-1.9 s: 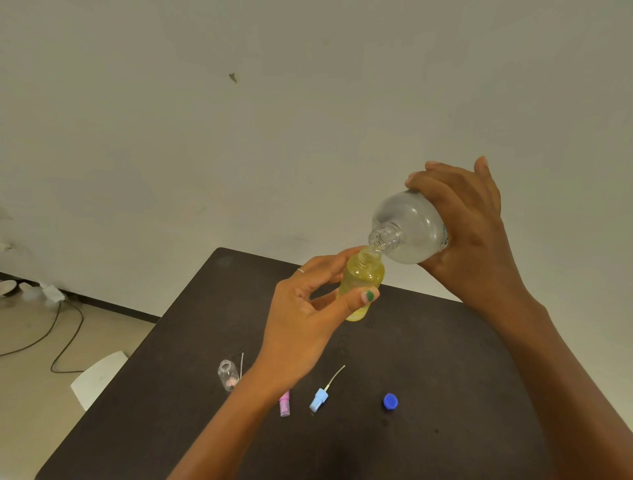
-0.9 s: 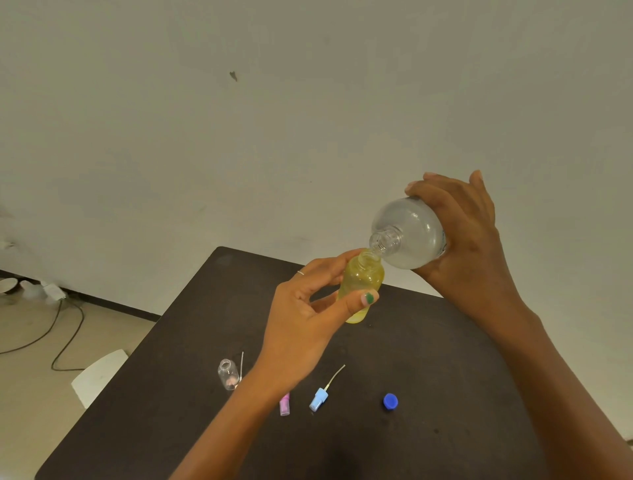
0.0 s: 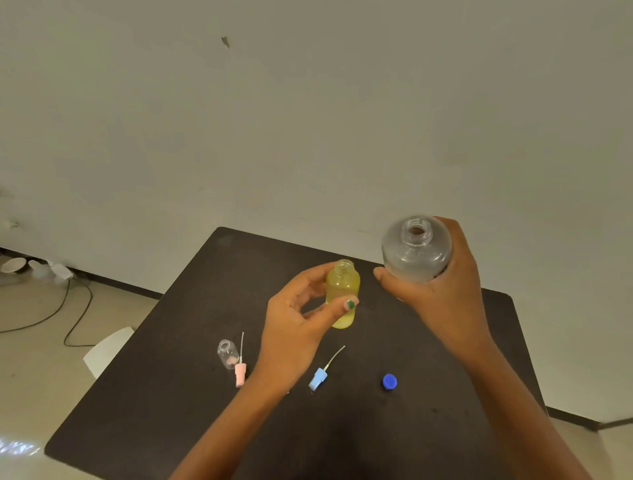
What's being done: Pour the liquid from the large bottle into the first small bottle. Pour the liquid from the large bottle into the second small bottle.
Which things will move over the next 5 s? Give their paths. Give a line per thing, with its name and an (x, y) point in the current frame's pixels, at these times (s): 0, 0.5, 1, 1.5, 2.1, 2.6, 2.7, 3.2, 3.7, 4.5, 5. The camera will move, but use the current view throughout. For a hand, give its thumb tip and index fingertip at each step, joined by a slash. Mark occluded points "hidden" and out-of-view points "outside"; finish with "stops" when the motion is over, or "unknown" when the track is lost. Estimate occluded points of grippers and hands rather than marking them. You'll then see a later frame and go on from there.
large clear bottle: (416, 249) (431, 275) (443, 283) (445, 286) (414, 282) (396, 284) (396, 284) (399, 276) (394, 246) (406, 231) (409, 224)
small yellow bottle: (342, 294) (353, 357) (358, 373) (359, 377) stops
small pale translucent bottle: hidden (273, 358) (273, 358) (273, 358) (273, 358) (276, 357) (276, 358) (296, 312) (352, 294) (356, 290) (360, 287)
left hand: (353, 300)/(345, 267) (361, 367)/(356, 342) (362, 384)/(356, 359) (357, 392)/(347, 356) (280, 390)/(269, 383) (289, 362)/(275, 344) (282, 361)/(276, 344) (304, 308)/(290, 286) (367, 306)/(354, 247) (367, 297)/(363, 245) (368, 293)/(368, 244)
right hand: (376, 272)/(411, 229) (391, 294)/(425, 252) (404, 299)/(441, 258) (407, 302)/(441, 261) (380, 303)/(410, 261) (361, 305)/(392, 260) (361, 305)/(392, 260) (364, 299)/(396, 255) (363, 270)/(389, 220) (383, 248)/(402, 193) (386, 241)/(407, 185)

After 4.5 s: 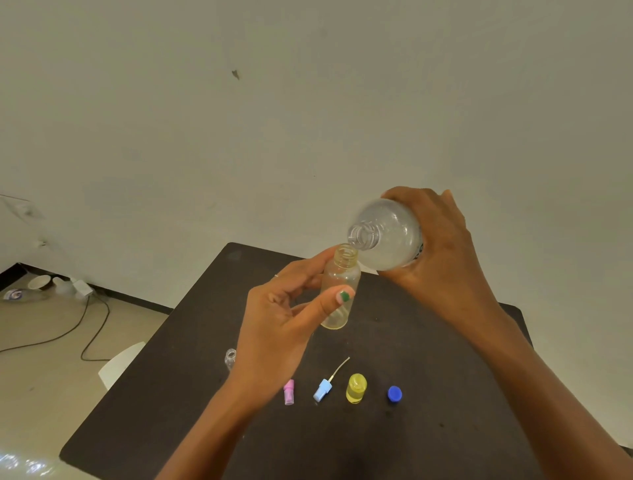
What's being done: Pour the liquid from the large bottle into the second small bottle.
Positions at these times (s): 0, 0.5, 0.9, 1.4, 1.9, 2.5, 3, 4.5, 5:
large clear bottle: (386, 235) (390, 228) (391, 222) (391, 217) (390, 214) (390, 211) (389, 208) stops
small pale translucent bottle: (340, 287) (343, 285) (344, 281) (343, 278) (342, 277) (341, 275) (341, 273) stops
left hand: (347, 292)/(345, 246) (349, 289)/(349, 245) (351, 284)/(353, 242) (348, 285)/(350, 241) (346, 281)/(348, 240) (346, 280)/(347, 237) stops
right hand: (365, 249)/(381, 200) (370, 244)/(386, 193) (375, 238)/(389, 184) (375, 232)/(388, 178) (373, 226)/(385, 172) (375, 221)/(384, 168) (372, 219)/(383, 165) stops

